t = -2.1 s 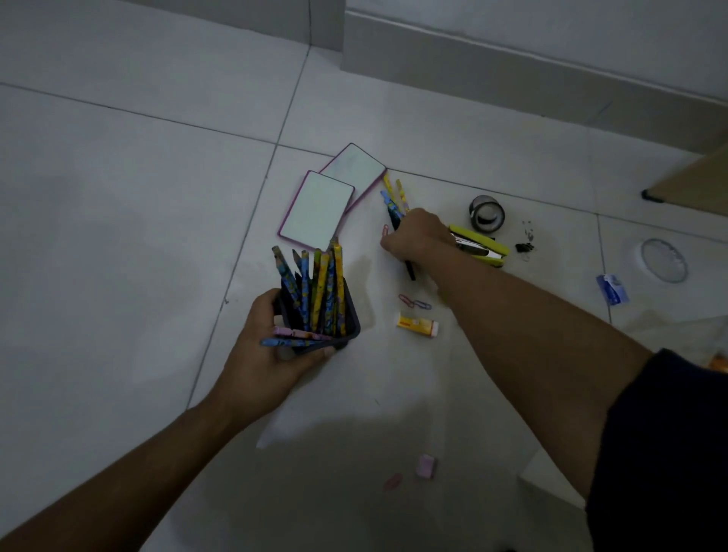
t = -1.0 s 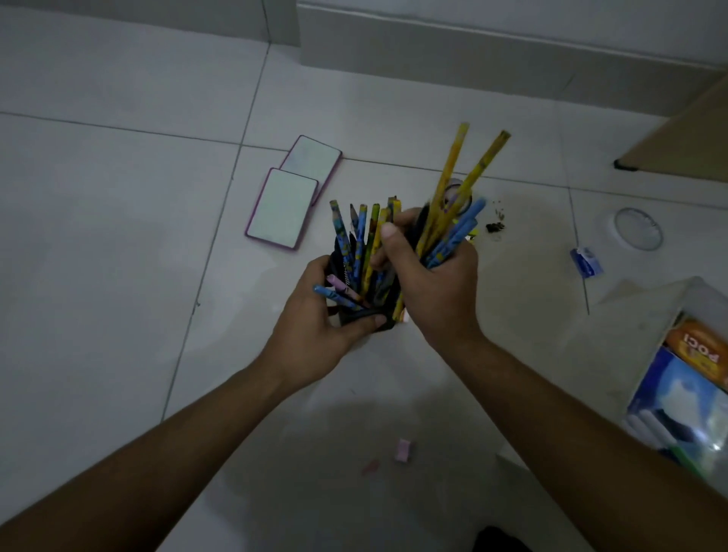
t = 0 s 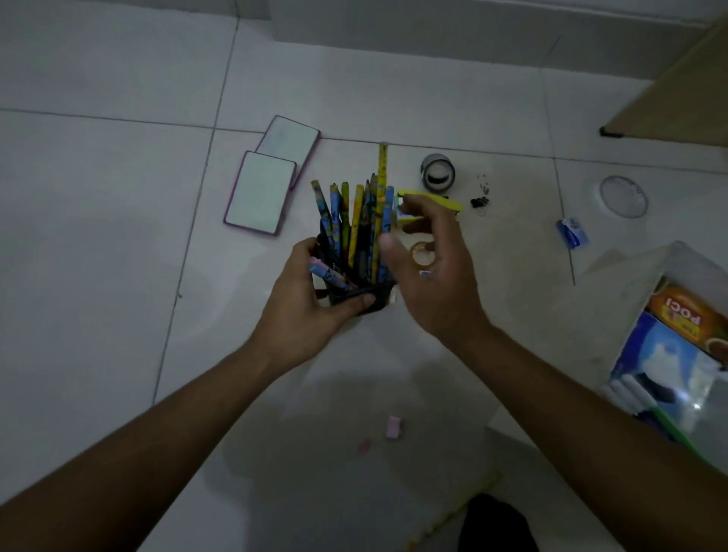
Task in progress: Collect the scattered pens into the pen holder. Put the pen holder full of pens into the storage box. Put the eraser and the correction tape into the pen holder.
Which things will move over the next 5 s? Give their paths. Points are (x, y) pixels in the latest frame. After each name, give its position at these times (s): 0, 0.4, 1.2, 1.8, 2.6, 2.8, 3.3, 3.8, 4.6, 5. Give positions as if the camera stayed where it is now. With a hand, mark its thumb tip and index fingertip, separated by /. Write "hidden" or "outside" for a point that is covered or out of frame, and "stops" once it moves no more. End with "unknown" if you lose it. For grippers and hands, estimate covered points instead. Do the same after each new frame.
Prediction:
black pen holder: (354, 275) (366, 310) (424, 357) (477, 355) outside outside outside outside outside outside
bunch of yellow and blue pens: (382, 225) (386, 261) (451, 321) (506, 306) outside outside outside outside outside outside
yellow pencil: (453, 512) (453, 512) (429, 502) (525, 332) hidden hidden hidden hidden hidden hidden
left hand: (372, 296)/(335, 242) (376, 337)/(346, 280) (431, 393)/(412, 320) (491, 398)/(477, 317) (664, 343)/(674, 303) (637, 344)/(646, 297) (625, 348)/(628, 308) (632, 350)/(633, 305) (631, 344)/(638, 310) (614, 347)/(613, 333)
right hand: (390, 232)/(405, 202) (428, 409)/(429, 398) (437, 509)/(452, 499) (508, 375)/(537, 331) outside outside outside (720, 427)/outside (717, 436)/outside outside

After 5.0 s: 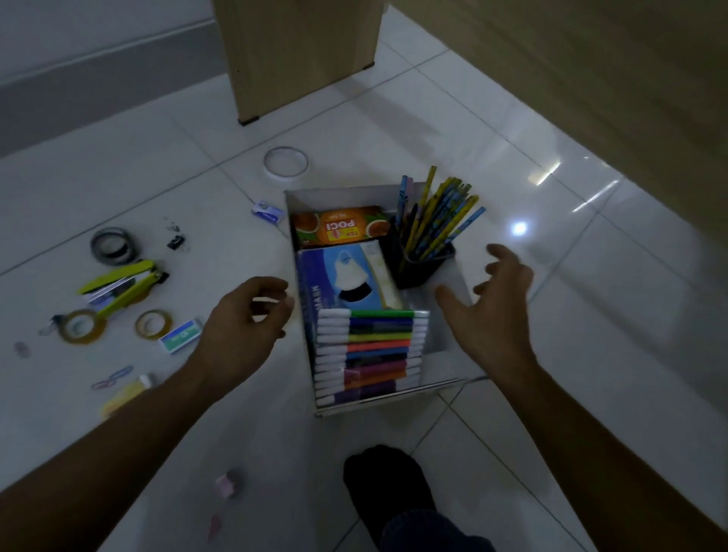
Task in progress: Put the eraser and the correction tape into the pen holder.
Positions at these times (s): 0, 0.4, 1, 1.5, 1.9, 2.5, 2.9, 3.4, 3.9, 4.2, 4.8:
yellow-sleeved eraser: (125, 395) (125, 395) (125, 395) (130, 393) (139, 389) (163, 296) (246, 243) (258, 221) (270, 197) (278, 183) (434, 233)
green and blue eraser: (180, 336) (180, 336) (180, 336) (171, 336) (180, 330) (182, 285) hidden hidden hidden hidden (449, 237)
blue correction tape: (267, 213) (267, 213) (267, 213) (267, 213) (267, 213) (267, 213) (267, 213) (249, 223) (229, 235) (251, 170) (422, 226)
left hand: (289, 295)/(289, 283) (169, 361)/(170, 358) (131, 465)/(134, 442) (107, 401)/(103, 375) (133, 397)/(121, 366) (143, 299)/(141, 288) (218, 249)/(233, 227) (194, 245)/(190, 237) (199, 253)/(196, 247) (263, 243)/(263, 230) (398, 253)/(401, 233)
right hand: (435, 284)/(485, 244) (247, 325)/(255, 293) (214, 490)/(213, 473) (141, 360)/(163, 322) (165, 351)/(177, 318) (171, 287)/(147, 273) (214, 230)/(214, 229) (249, 208)/(254, 205) (236, 243)/(233, 212) (249, 180)/(244, 150) (416, 236)/(435, 210)

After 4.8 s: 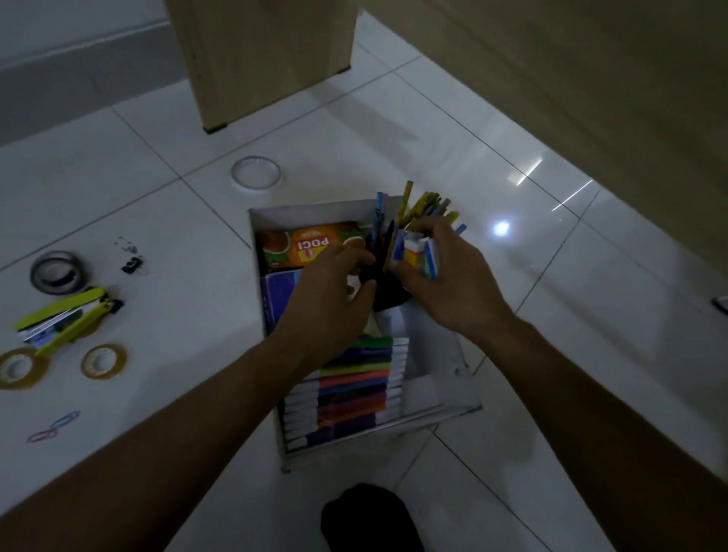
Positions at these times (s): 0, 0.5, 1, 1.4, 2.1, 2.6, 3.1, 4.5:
white storage box: (355, 330) (355, 330) (355, 330) (355, 330) (355, 330) (355, 330) (355, 330) (312, 317)
small pink eraser: hidden hidden hidden hidden hidden (439, 271) (426, 267) (344, 250)
yellow-sleeved eraser: (413, 253) (398, 265) (393, 268) (405, 242) (390, 267) (396, 268) (392, 268) (327, 242)
green and blue eraser: (429, 257) (427, 242) (409, 261) (434, 243) (411, 258) (410, 264) (408, 263) (345, 233)
blue correction tape: (399, 247) (395, 255) (391, 262) (387, 267) hidden hidden hidden hidden
left hand: (374, 279)/(377, 255) (380, 290)/(387, 263) (383, 287)/(390, 264) (388, 282)/(383, 255) (387, 281)/(392, 246) (388, 273)/(400, 249) (387, 257)/(392, 246) (203, 302)/(194, 264)
right hand: (392, 259)/(413, 229) (396, 238)/(415, 221) (393, 260)/(398, 232) (415, 239)/(422, 219) (415, 249)/(407, 233) (420, 255)/(409, 248) (422, 271)/(419, 257) (375, 252)/(374, 249)

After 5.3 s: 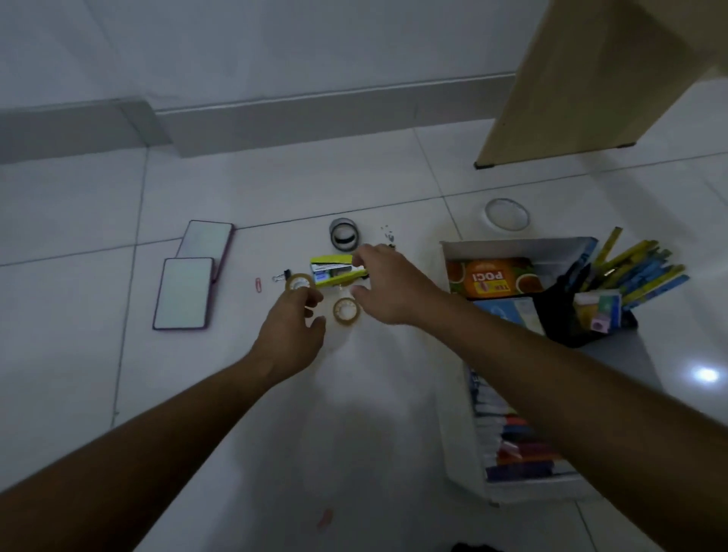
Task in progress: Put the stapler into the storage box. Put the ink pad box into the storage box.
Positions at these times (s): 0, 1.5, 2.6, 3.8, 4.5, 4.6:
yellow-green stapler: (339, 271) (462, 271) hidden (481, 267) stops
purple-edged ink pad box: (184, 294) (184, 294) (182, 293) (174, 322) (463, 324) (514, 341)
purple-edged ink pad box: (205, 246) (205, 246) (198, 247) (238, 294) (478, 348) (520, 364)
left hand: (324, 314)/(320, 295) (460, 321)/(451, 276) (190, 306)/(139, 297) (172, 333)/(168, 318) (474, 368)/(475, 317) (521, 383)/(527, 331)
right hand: (351, 286)/(353, 262) (486, 294)/(470, 260) (223, 244)/(230, 234) (245, 284)/(242, 257) (508, 337)/(510, 303) (588, 330)/(552, 323)

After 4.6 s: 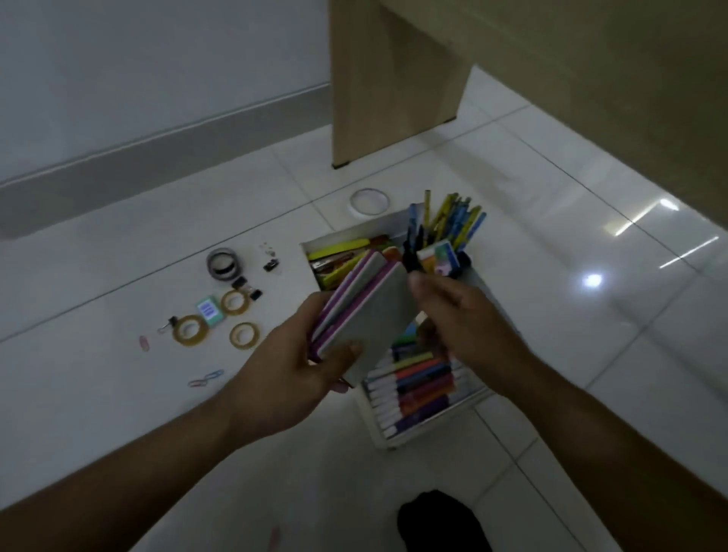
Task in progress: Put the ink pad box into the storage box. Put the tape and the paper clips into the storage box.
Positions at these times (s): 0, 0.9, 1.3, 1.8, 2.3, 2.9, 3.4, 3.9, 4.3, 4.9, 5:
purple-edged ink pad box: (370, 324) (388, 287) (381, 301) (371, 297) stops
large white tape roll: (369, 203) (369, 203) (369, 203) (369, 203) (369, 203) (358, 221) (349, 237) (223, 256) (200, 351) (169, 378) (165, 380)
left hand: (362, 338)/(360, 296) (372, 322)/(362, 285) (365, 344)/(370, 304) (312, 302)/(311, 281) (277, 302)/(269, 284) (248, 252)/(237, 237) (251, 259)/(242, 244) (184, 258)/(207, 272) (175, 352)/(184, 344) (140, 384)/(145, 378) (136, 387)/(139, 380)
right hand: (411, 278)/(396, 282) (406, 271)/(410, 247) (402, 307)/(406, 289) (397, 319)/(399, 293) (321, 241)/(333, 234) (323, 219)/(333, 201) (338, 224)/(342, 221) (241, 274)/(222, 268) (221, 373)/(213, 363) (210, 271)/(220, 243) (208, 277)/(220, 247)

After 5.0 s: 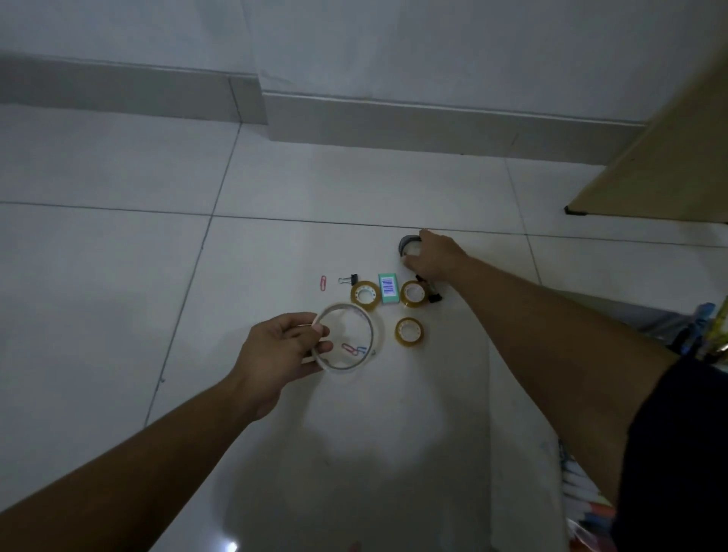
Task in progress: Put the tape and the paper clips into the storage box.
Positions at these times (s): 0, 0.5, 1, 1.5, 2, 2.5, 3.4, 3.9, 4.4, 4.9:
large white tape roll: (344, 337) (352, 342) (348, 342) (364, 347) (357, 350) (336, 341) (333, 345) (331, 347) (357, 368) (467, 377)
black tape rolls: (412, 249) (400, 262) (411, 279) (429, 314) (404, 369) (376, 307) (359, 315) (346, 331) (368, 347) (472, 341)
small yellow tape roll: (414, 294) (414, 294) (414, 294) (419, 305) (399, 374) (369, 303) hidden hidden hidden hidden
small yellow tape roll: (409, 331) (409, 331) (409, 331) (409, 331) (395, 379) hidden hidden hidden hidden hidden
wider yellow tape roll: (365, 295) (365, 295) (365, 295) (365, 295) (365, 295) (357, 300) (351, 325) hidden hidden hidden
left hand: (320, 328)/(321, 321) (331, 331)/(331, 326) (328, 335)/(327, 329) (344, 339)/(345, 334) (337, 342)/(338, 339) (318, 336)/(313, 332) (326, 342)/(325, 340) (336, 308)/(342, 330) (357, 305)/(375, 320) (468, 293)/(492, 324)
right hand: (401, 255)/(422, 232) (393, 265)/(410, 233) (407, 271)/(413, 271) (435, 307)/(423, 295) (402, 364)/(402, 342) (385, 302)/(369, 294) (362, 310)/(354, 315) (346, 322)/(345, 314) (361, 339)/(345, 328) (458, 345)/(452, 287)

